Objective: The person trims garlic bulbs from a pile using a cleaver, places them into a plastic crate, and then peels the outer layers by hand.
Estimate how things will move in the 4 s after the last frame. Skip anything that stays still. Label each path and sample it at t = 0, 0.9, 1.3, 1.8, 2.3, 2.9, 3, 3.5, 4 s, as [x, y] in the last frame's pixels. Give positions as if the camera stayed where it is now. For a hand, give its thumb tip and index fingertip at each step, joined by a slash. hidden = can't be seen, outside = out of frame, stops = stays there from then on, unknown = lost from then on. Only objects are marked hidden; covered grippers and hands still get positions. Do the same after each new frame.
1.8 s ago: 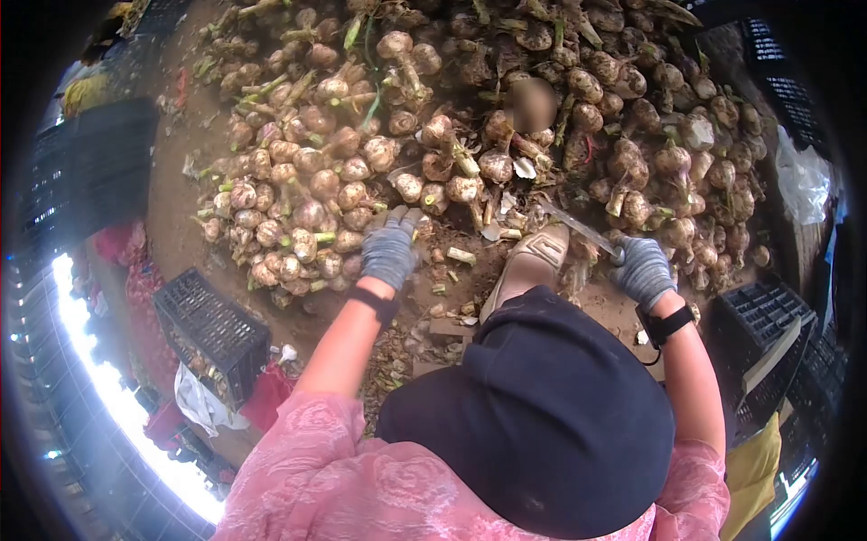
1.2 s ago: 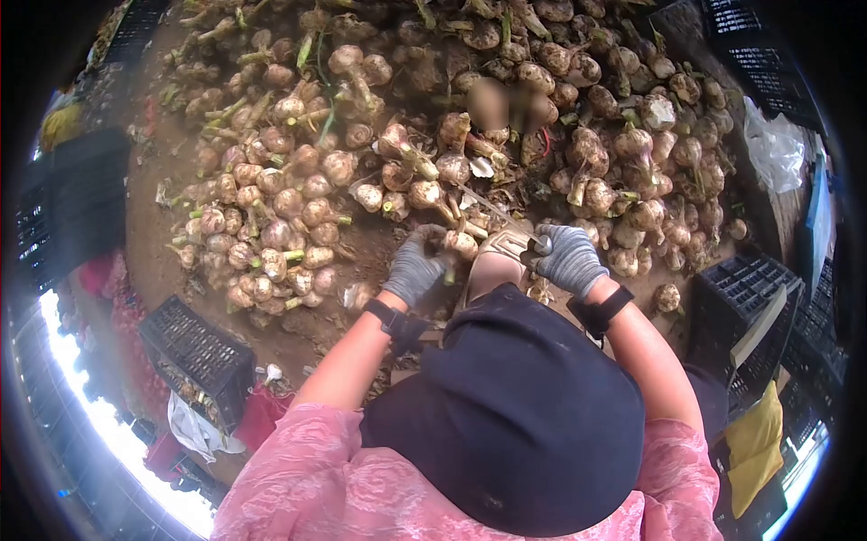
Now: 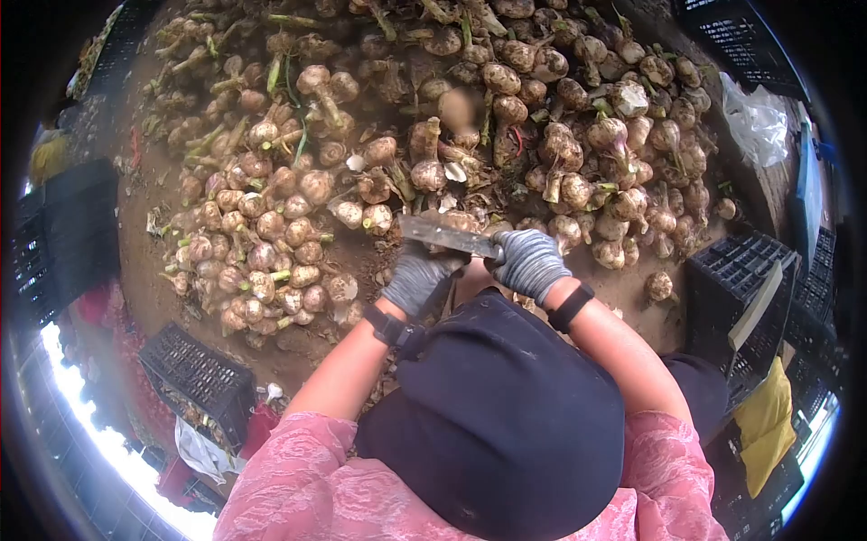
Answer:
steel cleaver: [450, 237] [486, 230] [443, 245] [511, 237] [502, 199] [489, 203] [496, 202] [483, 161] [471, 154]
garlic bulb: [457, 226] [434, 251] [403, 252] [367, 253] [337, 255] stops
garlic bulb: [428, 174] [428, 174] [428, 174] [428, 174] [436, 172] [433, 240] [440, 237] [443, 226] [441, 226]
left hand: [463, 255]/[450, 222] [456, 271]/[448, 242] [462, 272]/[456, 249] [382, 269]/[374, 234] [444, 168]/[416, 150] [425, 212]/[419, 207] [429, 211]/[435, 211] [449, 249]/[420, 186] [449, 254]/[443, 231]
right hand: [498, 258]/[502, 253] [522, 252]/[520, 236] [505, 255]/[503, 245] [560, 259]/[561, 251] [547, 237]/[543, 224] [517, 238]/[524, 228] [491, 242]/[507, 227] [459, 227]/[465, 220] [453, 229]/[458, 209]

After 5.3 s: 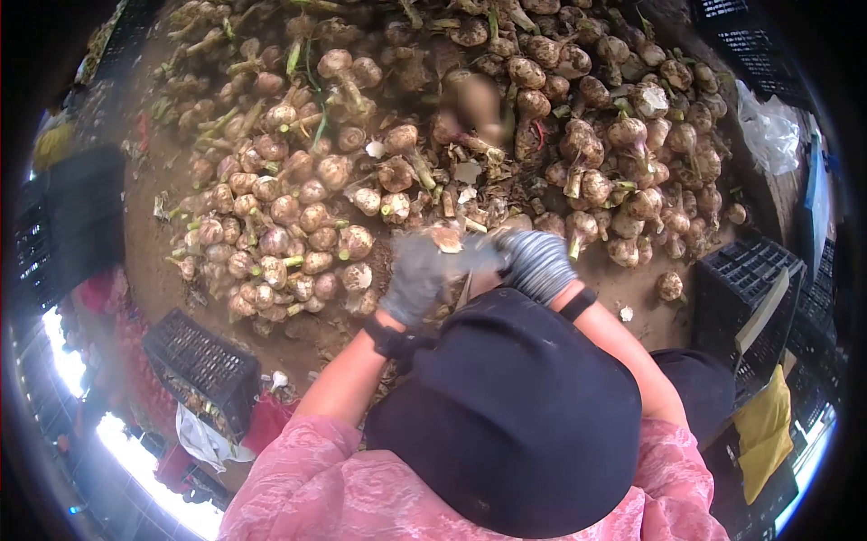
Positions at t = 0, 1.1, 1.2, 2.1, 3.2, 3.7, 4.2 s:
steel cleaver: [471, 253] [449, 200] [495, 198] [435, 248] [429, 277] [462, 250] [483, 219]
garlic bulb: [396, 174] [435, 203] [439, 206] [455, 210] [434, 243] [329, 248] hidden
left hand: [455, 273]/[448, 246] [456, 208]/[449, 199] [451, 202]/[440, 192] [443, 219]/[452, 203] [441, 278]/[446, 245] [359, 265]/[328, 227] [441, 131]/[407, 127]
right hand: [516, 259]/[510, 242] [509, 226]/[506, 214] [527, 231]/[529, 221] [503, 268]/[502, 244] [500, 275]/[501, 261] [511, 277]/[513, 259] [527, 249]/[532, 240]

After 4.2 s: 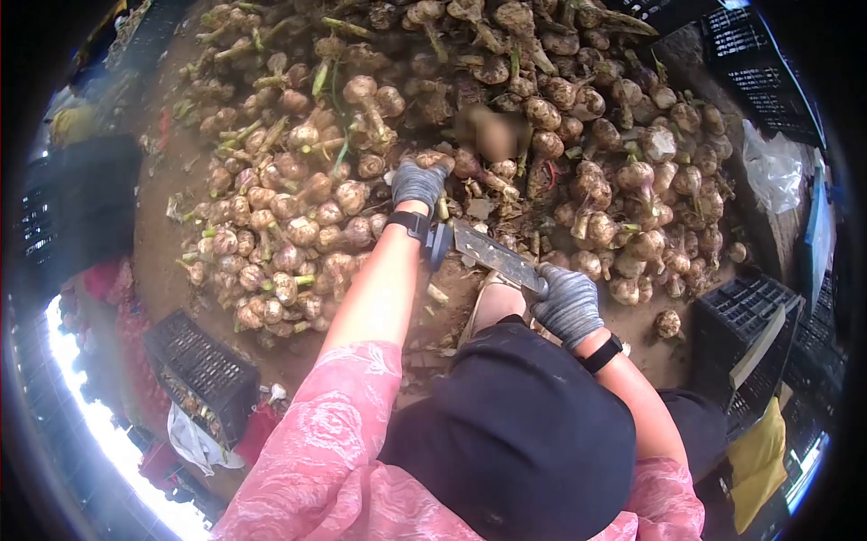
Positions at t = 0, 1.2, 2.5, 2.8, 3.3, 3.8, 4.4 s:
steel cleaver: [493, 256] [461, 299] [550, 231] [535, 231] [483, 267] [519, 184] [443, 294]
garlic bulb: [431, 161] [411, 329] hidden hidden hidden hidden hidden
purplish garlic bulb: [463, 164] [463, 164] [463, 164] [469, 171] [476, 209] [486, 269] [458, 255]
left hand: [458, 167]/[426, 160] [428, 350]/[424, 301] [419, 203]/[419, 169] [473, 199]/[476, 178] [475, 274]/[472, 268] [477, 247]/[492, 246] [457, 285]/[460, 260]
right hand: [533, 287]/[538, 278] [510, 317]/[513, 298] [581, 279]/[584, 265] [568, 280]/[570, 261] [532, 287]/[533, 280] [497, 265]/[502, 261] [513, 307]/[511, 292]

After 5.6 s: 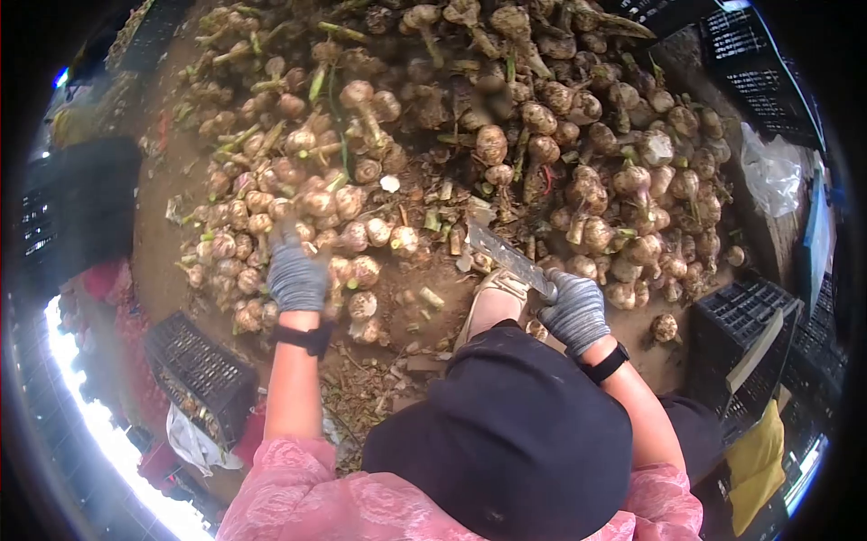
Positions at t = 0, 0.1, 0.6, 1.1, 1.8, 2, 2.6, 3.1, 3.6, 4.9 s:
steel cleaver: [509, 257] [519, 243] [529, 223] [432, 298] [442, 322] [466, 282] [447, 258] [526, 181] [503, 177] hidden
large garlic bulb: [490, 143] [490, 143] [474, 172] [458, 258] [421, 307] [413, 317] [329, 280] [286, 260] stops
left hand: [333, 248]/[302, 212] [398, 208]/[376, 164] [482, 196]/[478, 153] [453, 294]/[459, 271] [436, 346]/[428, 309] [444, 347]/[414, 277] [464, 291]/[473, 277] [288, 271]/[267, 237] [483, 249]/[477, 222] [269, 371]/[273, 364]
right hand: [534, 295]/[544, 281] [540, 285]/[551, 273] [548, 263]/[557, 253] [500, 303]/[499, 295] [500, 320]/[506, 303] [507, 315]/[513, 300] [515, 280]/[516, 273] [533, 244]/[542, 225] [524, 225]/[530, 208] [724, 344]/[726, 331]

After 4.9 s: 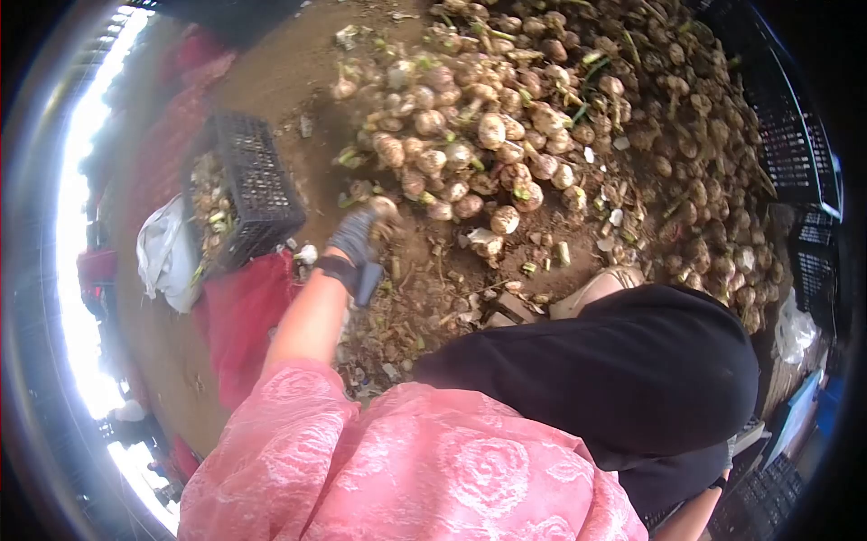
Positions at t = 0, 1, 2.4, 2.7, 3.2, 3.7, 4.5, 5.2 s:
steel cleaver: hidden [735, 419] [638, 227] [623, 241] [637, 241] [647, 224] [702, 184] [691, 196]
garlic bulb: [690, 212] [690, 212] [690, 212] [690, 212] [690, 212] [690, 212] [680, 209] [669, 207]
left hand: [384, 207]/[389, 206] [592, 230]/[590, 218] [652, 227]/[650, 220] [639, 260]/[644, 240] [658, 243]/[646, 205] [644, 249]/[643, 241] [573, 166]/[568, 140] [671, 223]/[674, 208]
right hand: [730, 415]/[732, 409] [704, 443]/[709, 441] [660, 268]/[663, 257] [652, 273]/[653, 262] [659, 272]/[661, 262] [675, 262]/[672, 257] [686, 216]/[694, 216] [672, 222]/[675, 215]

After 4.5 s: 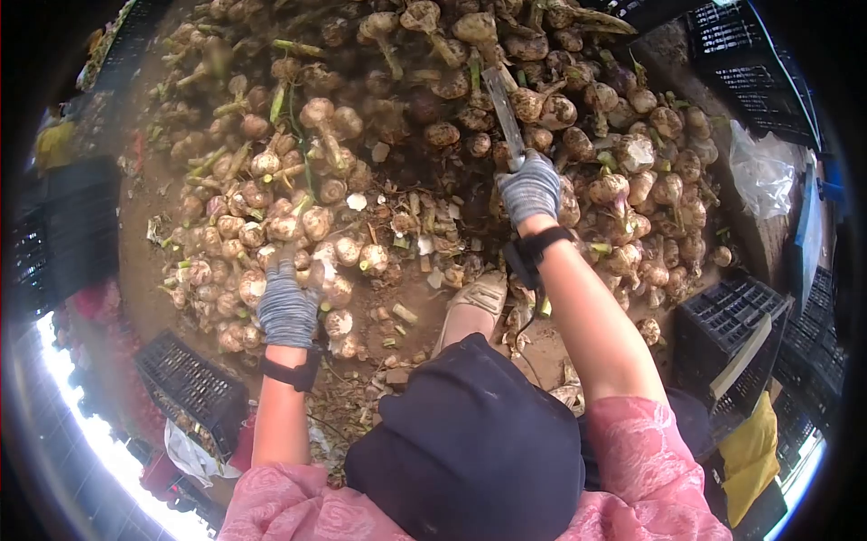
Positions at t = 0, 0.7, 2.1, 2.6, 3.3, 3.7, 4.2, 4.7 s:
steel cleaver: [504, 112] [493, 147] [427, 320] [401, 284] [476, 117] [545, 143] [743, 323] [769, 358]
garlic bulb: [489, 176] [468, 193] [338, 351] hidden hidden hidden hidden hidden
left hand: [320, 273]/[299, 251] [476, 221]/[479, 183] [378, 380]/[348, 307] [428, 311]/[434, 295] [307, 258]/[284, 221] [478, 251]/[455, 192] [503, 258]/[504, 224] [466, 283]/[474, 262]
right hand: [505, 176]/[521, 160] [481, 213]/[489, 188] [474, 339]/[479, 313] [475, 297]/[472, 287] [504, 175]/[515, 153] [539, 207]/[555, 186] [688, 359]/[708, 329] [716, 371]/[726, 355]

